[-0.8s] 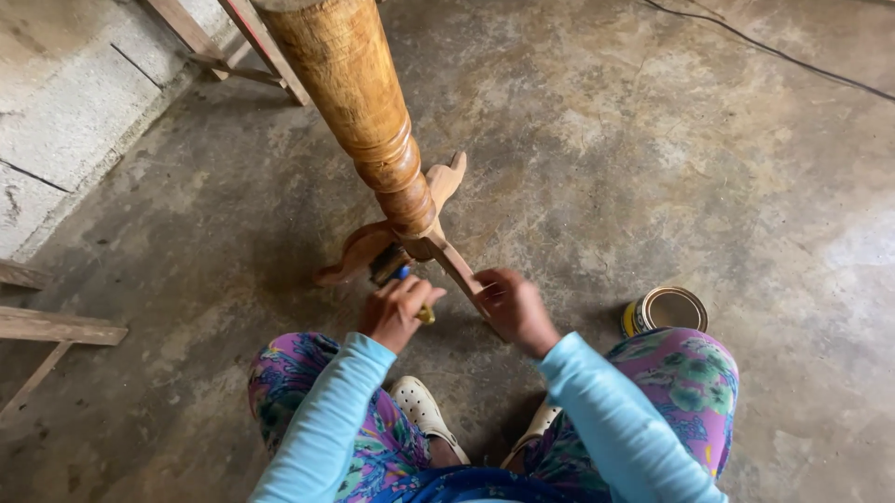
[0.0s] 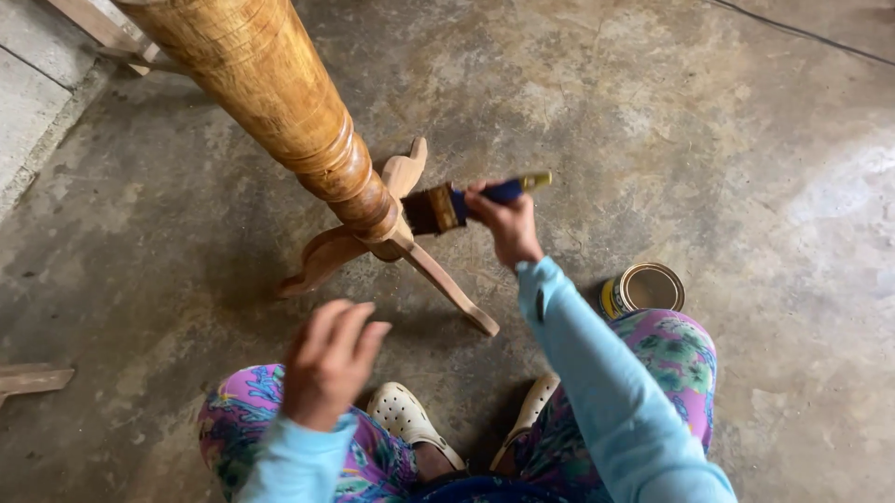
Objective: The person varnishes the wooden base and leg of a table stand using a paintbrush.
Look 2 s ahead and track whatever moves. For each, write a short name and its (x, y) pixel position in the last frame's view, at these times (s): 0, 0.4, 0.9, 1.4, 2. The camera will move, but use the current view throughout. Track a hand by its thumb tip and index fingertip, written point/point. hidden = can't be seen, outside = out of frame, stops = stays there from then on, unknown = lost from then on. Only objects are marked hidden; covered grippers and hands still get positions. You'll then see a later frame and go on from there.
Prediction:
blue-handled paintbrush: (468, 203) (437, 153) (403, 117) (449, 157) (466, 214)
left hand: (381, 326)/(365, 307) (246, 329)/(255, 326) (246, 312)/(256, 312) (248, 310)/(258, 310) (238, 323)/(249, 325)
right hand: (472, 198)/(476, 189) (432, 138)/(433, 135) (392, 120)/(396, 115) (437, 160)/(440, 154) (468, 211)/(479, 211)

